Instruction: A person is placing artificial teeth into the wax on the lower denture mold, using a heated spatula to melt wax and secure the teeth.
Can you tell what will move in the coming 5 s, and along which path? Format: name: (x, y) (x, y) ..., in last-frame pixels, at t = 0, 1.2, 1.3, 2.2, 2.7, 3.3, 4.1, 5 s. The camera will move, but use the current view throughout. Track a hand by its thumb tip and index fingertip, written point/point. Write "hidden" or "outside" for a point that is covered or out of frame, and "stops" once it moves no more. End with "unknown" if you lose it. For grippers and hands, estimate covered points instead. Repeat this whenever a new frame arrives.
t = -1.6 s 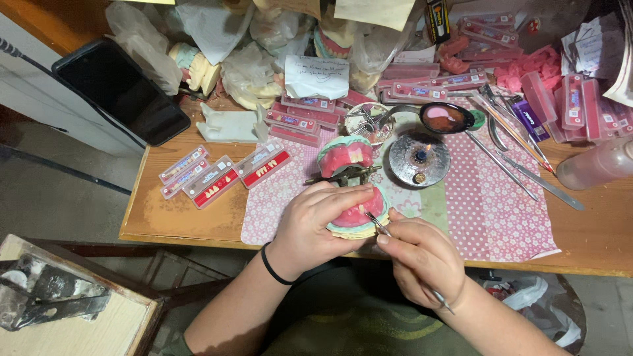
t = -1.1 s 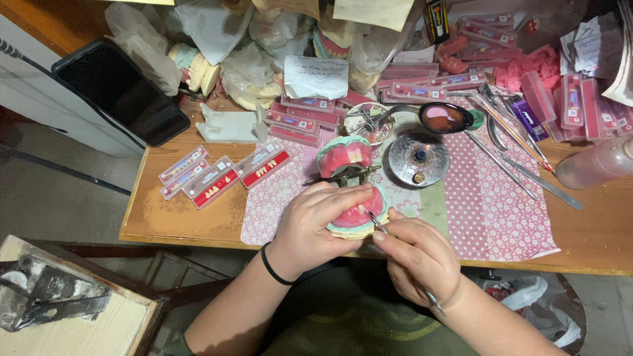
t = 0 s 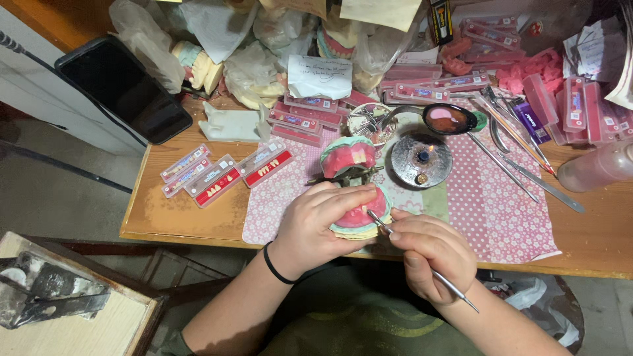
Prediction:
metal wax spatula: (421, 260) (399, 263) (400, 264) (416, 263) (407, 270) (405, 262) (440, 253) (438, 227)
left hand: (378, 234)/(374, 195) (370, 230)/(374, 194) (364, 233)/(374, 195) (369, 236)/(373, 195) (362, 235)/(373, 194) (366, 234)/(373, 194) (377, 237)/(373, 195) (376, 240)/(368, 195)
right hand: (414, 255)/(394, 239) (383, 256)/(372, 234) (382, 255)/(373, 234) (404, 260)/(388, 235) (392, 263)/(379, 241) (390, 257)/(377, 237) (427, 244)/(401, 229) (401, 205)/(424, 220)

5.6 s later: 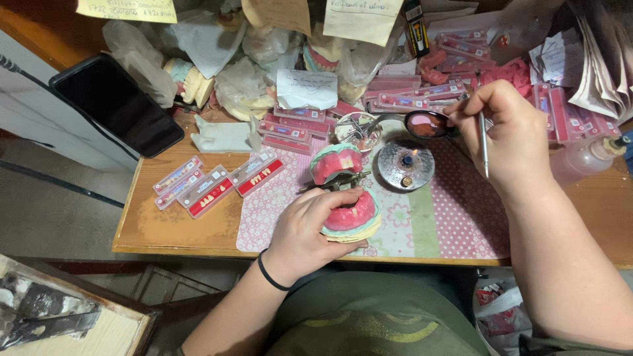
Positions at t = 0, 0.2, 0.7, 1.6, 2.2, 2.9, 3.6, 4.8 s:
metal wax spatula: (484, 138) (493, 137) (483, 122) (465, 170) (469, 175) (485, 156) (428, 230) (409, 237)
left hand: (363, 242)/(356, 197) (365, 244)/(356, 197) (364, 244)/(356, 199) (343, 241)/(360, 190) (360, 233)/(364, 178) (367, 230)/(360, 176) (368, 231)/(361, 176) (373, 228)/(361, 176)
right hand: (464, 114)/(472, 114) (465, 108)/(480, 109) (453, 109)/(479, 105) (448, 166)/(450, 160) (463, 168)/(463, 166) (494, 150)/(485, 147) (431, 239)/(418, 230) (414, 251)/(402, 234)

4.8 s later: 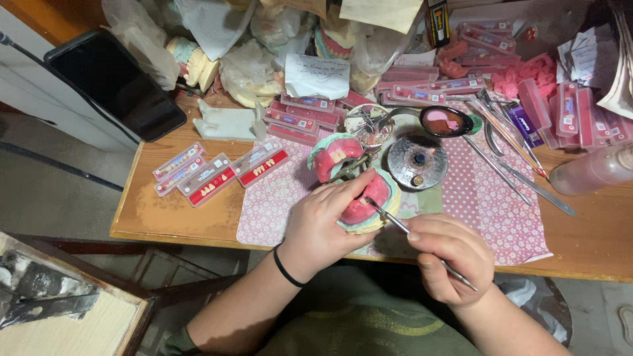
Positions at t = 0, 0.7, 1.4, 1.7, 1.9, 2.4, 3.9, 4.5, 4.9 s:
metal wax spatula: (420, 243) (421, 248) (427, 237) (434, 234) (491, 202) (525, 167) (479, 188) stops
left hand: (381, 230)/(372, 174) (379, 231)/(373, 173) (380, 232)/(372, 174) (378, 232)/(372, 174) (371, 232)/(372, 174) (351, 234)/(376, 180) (256, 177)/(252, 177) (270, 173)/(262, 164) (265, 174)/(264, 168)
right hand: (426, 259)/(413, 240) (427, 266)/(411, 246) (433, 250)/(417, 236) (441, 244)/(423, 231) (496, 204)/(483, 192) (531, 163)/(529, 160) (478, 185)/(497, 195) (483, 184)/(491, 195) (480, 185)/(489, 196)

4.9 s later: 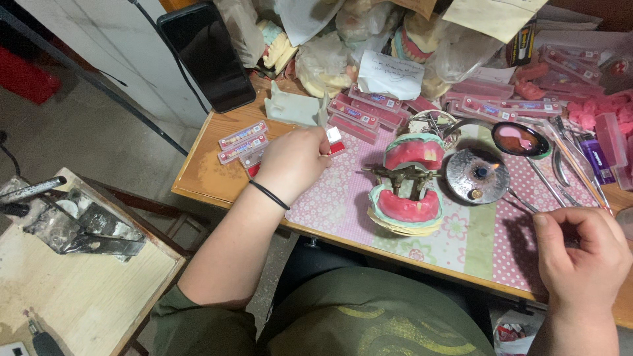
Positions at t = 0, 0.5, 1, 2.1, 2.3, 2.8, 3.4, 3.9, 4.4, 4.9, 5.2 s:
metal wax spatula: (538, 215) (543, 215) (552, 217) stops
small artificial tooth: hidden hidden (443, 216) (422, 204) stops
left hand: (323, 160)/(322, 154) (330, 153)/(321, 152) (442, 214)/(440, 208) (420, 245)/(399, 191) stops
right hand: (544, 211)/(552, 223) (552, 216)/(554, 231) (444, 209)/(428, 211) (425, 203)/(428, 205) (434, 195)/(432, 197) (428, 203)/(426, 204) stops

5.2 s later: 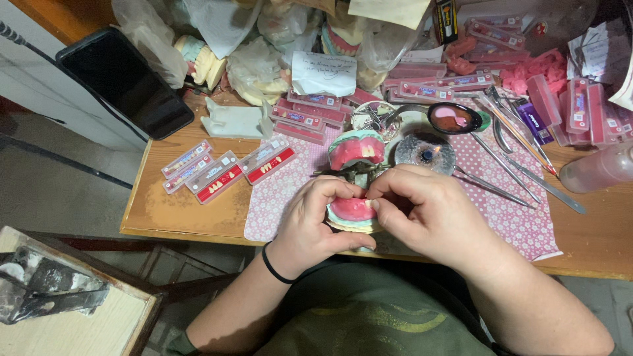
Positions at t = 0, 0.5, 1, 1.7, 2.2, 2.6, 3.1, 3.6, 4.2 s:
articulator with pink wax denture molds: (355, 180) (355, 180) (355, 179) (356, 180) (357, 184) (358, 190) (362, 197) stops
left hand: (374, 242)/(347, 196) (374, 242)/(347, 196) (374, 243)/(347, 196) (375, 245)/(346, 197) (328, 144)/(336, 110) (339, 157)/(353, 136) (348, 180)/(363, 161) (346, 182)/(363, 166) (347, 183)/(364, 168)
right hand: (375, 204)/(374, 202) (375, 203)/(373, 201) (379, 201)/(378, 202) (378, 202)/(375, 201) (363, 247)/(394, 175) (363, 242)/(401, 168) (365, 249)/(397, 178) stops

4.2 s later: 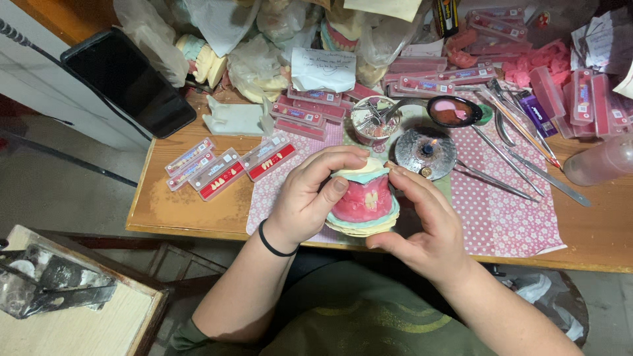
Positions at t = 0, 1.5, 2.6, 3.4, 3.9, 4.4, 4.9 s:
articulator with pink wax denture molds: (361, 194) (362, 194) (359, 186) (360, 179) (357, 173) (354, 167) (350, 165)
plastic alcohol torch bottle: (599, 161) (599, 161) (599, 161) (599, 161) (617, 161) (417, 227) (414, 223)
left hand: (346, 176)/(363, 161) (346, 176)/(363, 161) (336, 159)/(352, 144) (363, 169)/(355, 132) (351, 146)/(346, 130) (343, 140)/(338, 128) (339, 140)/(334, 131)
right hand: (368, 244)/(397, 177) (368, 243)/(397, 176) (367, 233)/(389, 202) (615, 170)/outside (580, 162)/outside (403, 253)/(430, 203) (396, 246)/(421, 203)

